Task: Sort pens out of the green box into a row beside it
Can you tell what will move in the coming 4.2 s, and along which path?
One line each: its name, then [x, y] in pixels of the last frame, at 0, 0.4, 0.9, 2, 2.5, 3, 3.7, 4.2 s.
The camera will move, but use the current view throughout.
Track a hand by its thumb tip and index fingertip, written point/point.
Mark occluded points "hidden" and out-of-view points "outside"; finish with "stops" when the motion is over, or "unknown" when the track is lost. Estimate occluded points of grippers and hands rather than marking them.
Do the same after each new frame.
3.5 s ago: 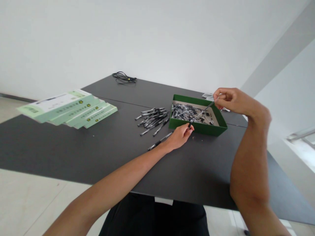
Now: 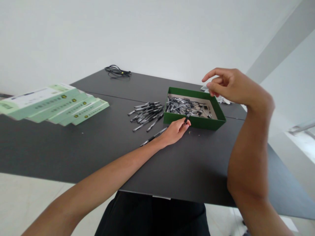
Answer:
left hand: [189, 125]/[190, 127] [192, 128]/[193, 129] stops
right hand: [206, 87]/[203, 86] [193, 104]/[190, 104] [185, 110]/[180, 107] [186, 110]/[180, 110] [188, 110]/[184, 109] [190, 110]/[188, 109] stops

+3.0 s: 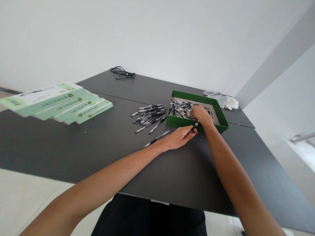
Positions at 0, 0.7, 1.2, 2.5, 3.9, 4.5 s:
clear pen with black grip: [194, 127] [194, 127] [194, 126] [189, 123] [186, 122] [185, 121]
small silver pen tip: hidden hidden hidden [177, 114] [205, 84] [194, 110]
left hand: [196, 135]/[196, 135] [196, 135]/[196, 136] [195, 134]/[196, 135] [190, 128]/[191, 130] [188, 125]/[190, 128] [187, 125]/[189, 127]
right hand: [192, 114]/[191, 113] [195, 116]/[194, 115] [193, 116]/[193, 115] [179, 116]/[176, 115] [202, 83]/[202, 97] [194, 111]/[195, 112]

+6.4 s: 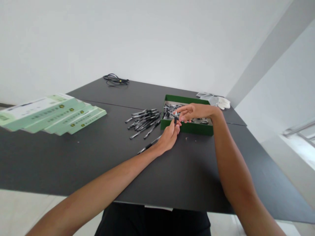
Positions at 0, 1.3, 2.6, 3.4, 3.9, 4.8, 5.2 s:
right hand: [182, 120]/[173, 115] [183, 119]/[177, 118] [184, 119]/[176, 117] [184, 119]/[178, 119] stops

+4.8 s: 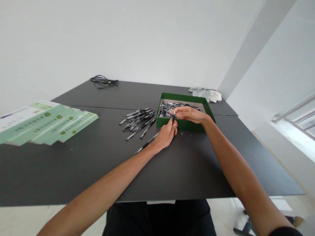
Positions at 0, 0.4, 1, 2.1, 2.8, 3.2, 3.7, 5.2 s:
right hand: [176, 116]/[171, 115] [176, 114]/[173, 116] [175, 116]/[177, 116] [191, 114]/[186, 113] [182, 119]/[176, 118] [184, 120]/[180, 120] [182, 119]/[181, 121] [182, 112]/[180, 111]

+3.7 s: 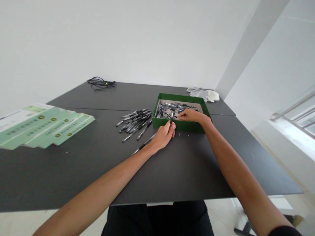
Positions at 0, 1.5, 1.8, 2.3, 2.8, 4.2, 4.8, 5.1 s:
clear pen with black grip: [171, 121] [173, 122] [174, 122] [173, 122] [172, 119] [165, 117] [152, 112] [135, 148]
left hand: [175, 125]/[175, 130] [175, 126]/[176, 131] [176, 127]/[177, 130] [175, 126]/[176, 129] [172, 122]/[173, 127] [181, 138]/[183, 142] stops
right hand: [180, 120]/[178, 121] [179, 112]/[177, 112] [177, 117]/[177, 116] [176, 120]/[175, 118] [176, 125]/[172, 122] [164, 109]/[165, 109] [157, 111]/[154, 103] [157, 114]/[149, 103]

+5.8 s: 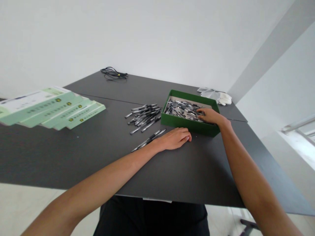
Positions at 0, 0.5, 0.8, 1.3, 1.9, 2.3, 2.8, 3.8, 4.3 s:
clear pen barrel with black grip: hidden hidden hidden [195, 110] [198, 105] [194, 98] [190, 123] [195, 128] [195, 129]
left hand: [189, 138]/[190, 142] [188, 138]/[190, 142] [188, 138]/[190, 142] [188, 138]/[190, 142] [188, 138]/[191, 142] [189, 138]/[192, 140] [192, 133]/[190, 136] [190, 136]/[185, 140] [191, 136]/[185, 140]
right hand: [199, 117]/[196, 113] [193, 119]/[186, 118] [190, 119]/[192, 123] [193, 112]/[196, 112] [199, 101]/[197, 103] [200, 99]/[198, 98] [194, 118]/[190, 118] [194, 115]/[189, 113] [193, 119]/[185, 117]

